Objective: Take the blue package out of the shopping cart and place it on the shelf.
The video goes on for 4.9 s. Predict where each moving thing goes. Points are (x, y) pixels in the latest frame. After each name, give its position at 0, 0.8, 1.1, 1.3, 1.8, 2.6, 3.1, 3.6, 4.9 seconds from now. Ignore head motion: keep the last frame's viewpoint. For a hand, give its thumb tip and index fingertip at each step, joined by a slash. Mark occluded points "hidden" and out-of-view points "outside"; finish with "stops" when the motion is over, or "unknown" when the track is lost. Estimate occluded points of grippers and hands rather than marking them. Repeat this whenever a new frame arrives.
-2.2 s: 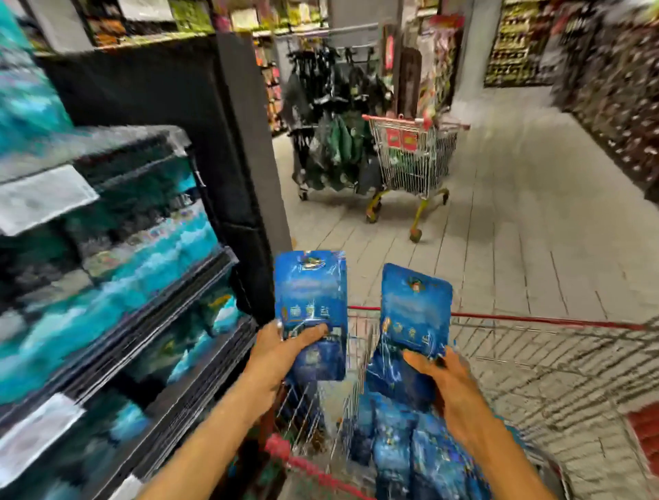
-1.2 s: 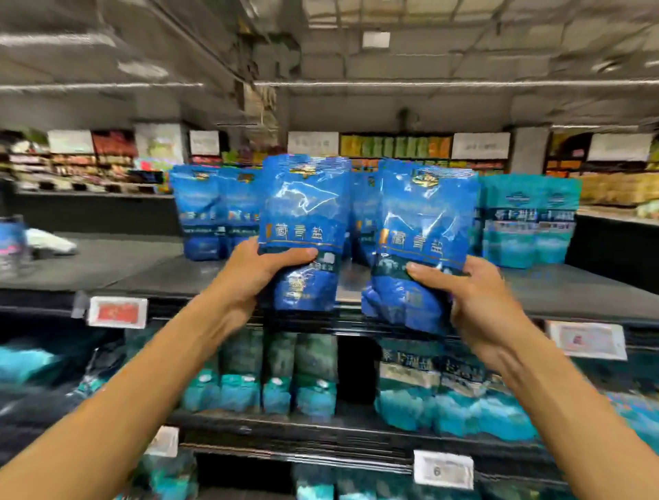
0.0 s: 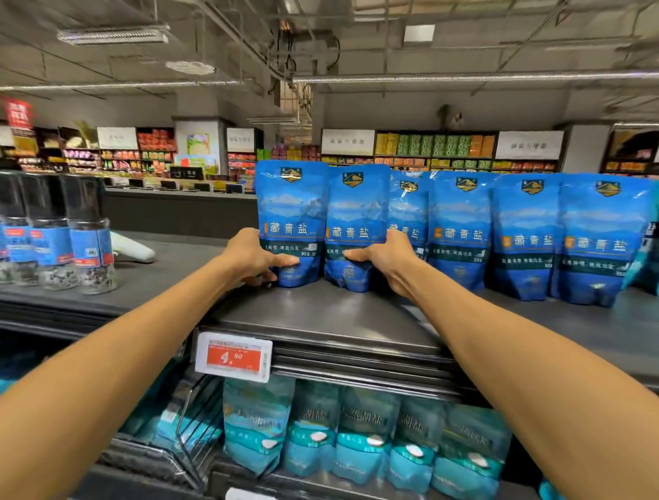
left hand: (300, 260)/(288, 251) (271, 220)/(244, 225) (327, 246)/(319, 253) (454, 295)/(453, 303) outside unknown
right hand: (340, 259)/(353, 245) (371, 251)/(399, 241) (479, 261)/(485, 253) (614, 315)/(611, 305) unknown

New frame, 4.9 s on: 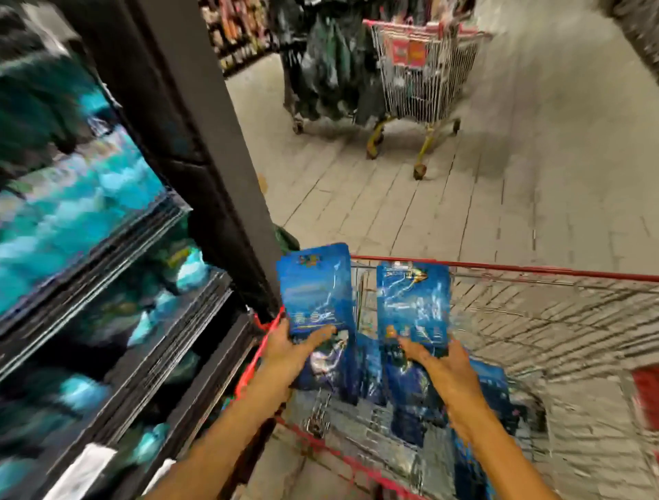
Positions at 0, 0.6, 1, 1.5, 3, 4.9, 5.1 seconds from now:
blue salt pouch: (318, 314) outside hidden hidden hidden hidden hidden
blue salt pouch: (413, 335) (79, 278) hidden hidden hidden hidden hidden
left hand: (329, 333)/(319, 317) outside unknown
right hand: (403, 340)/(416, 326) (55, 322)/(82, 270) unknown

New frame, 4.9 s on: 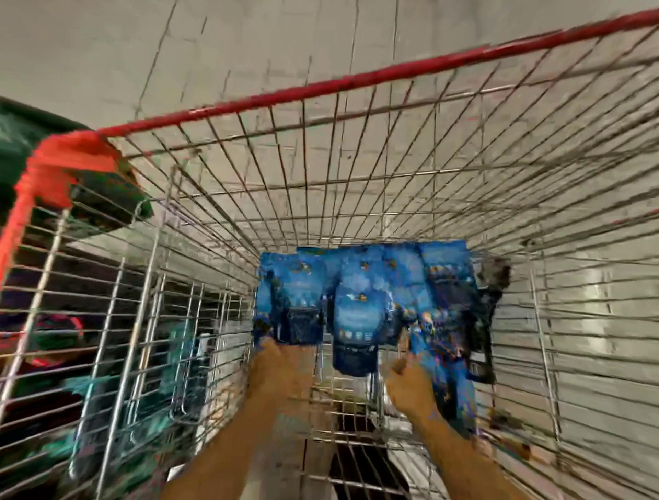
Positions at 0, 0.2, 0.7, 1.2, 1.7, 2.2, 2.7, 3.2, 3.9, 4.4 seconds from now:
blue salt pouch: (268, 301) (268, 301) (284, 309) (313, 336) (309, 344) (108, 469) hidden hidden hidden hidden
blue salt pouch: (359, 330) (359, 330) (356, 332) (356, 343) (379, 338) (421, 376) hidden hidden hidden hidden
left hand: (291, 352)/(285, 351) (289, 338)/(272, 346) (299, 343)/(269, 333) (324, 352)/(306, 348) (325, 345)/(298, 338) outside/(229, 404) unknown
right hand: (384, 367)/(387, 377) (363, 360)/(373, 361) (338, 356)/(355, 347) (343, 377)/(355, 362) (369, 373)/(381, 355) outside/(439, 324) unknown

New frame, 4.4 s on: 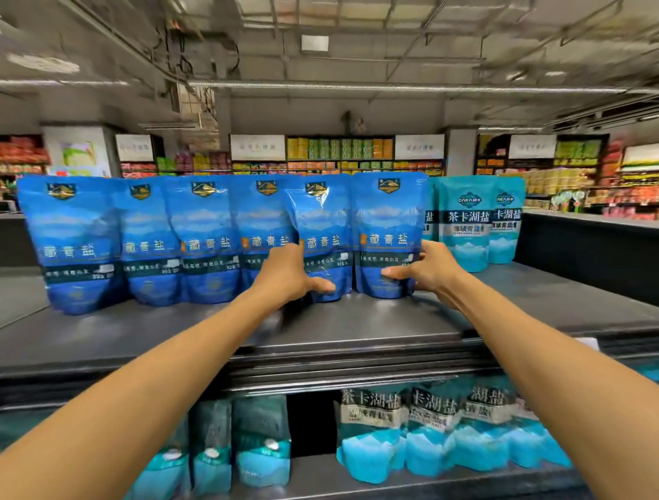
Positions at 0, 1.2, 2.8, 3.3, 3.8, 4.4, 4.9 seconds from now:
left hand: (337, 286)/(297, 272) (460, 347)/(470, 363) unknown
right hand: (381, 274)/(386, 255) (560, 365)/(561, 370) unknown

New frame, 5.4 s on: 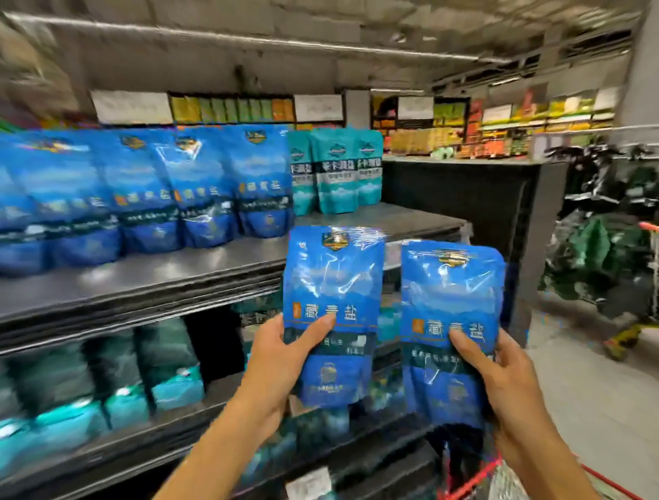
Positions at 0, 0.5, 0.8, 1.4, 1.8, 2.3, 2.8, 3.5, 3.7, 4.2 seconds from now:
blue salt pouch: (332, 315) outside outside outside outside stops
blue salt pouch: (450, 332) (157, 206) outside outside outside outside stops
left hand: (333, 320)/(333, 313) outside outside outside outside outside outside (407, 380)/(402, 382) (521, 494)/(531, 496) outside
right hand: (452, 337)/(449, 317) (162, 220)/(168, 205) outside/(21, 207) outside/(36, 241) outside/(37, 246) outside/(53, 246) (34, 227)/(49, 231) (499, 407)/(509, 422) outside outside

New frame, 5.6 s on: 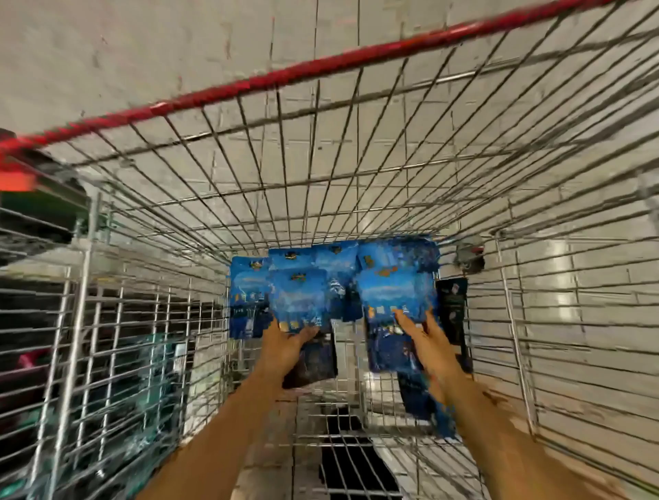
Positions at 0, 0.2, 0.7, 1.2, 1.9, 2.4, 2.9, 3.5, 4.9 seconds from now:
blue salt pouch: (303, 325) (268, 354) hidden hidden hidden hidden hidden hidden hidden
blue salt pouch: (396, 318) (400, 355) hidden hidden hidden hidden hidden hidden hidden
left hand: (316, 326)/(304, 316) (286, 355)/(274, 335) unknown
right hand: (396, 312)/(417, 303) (396, 353)/(412, 322) unknown

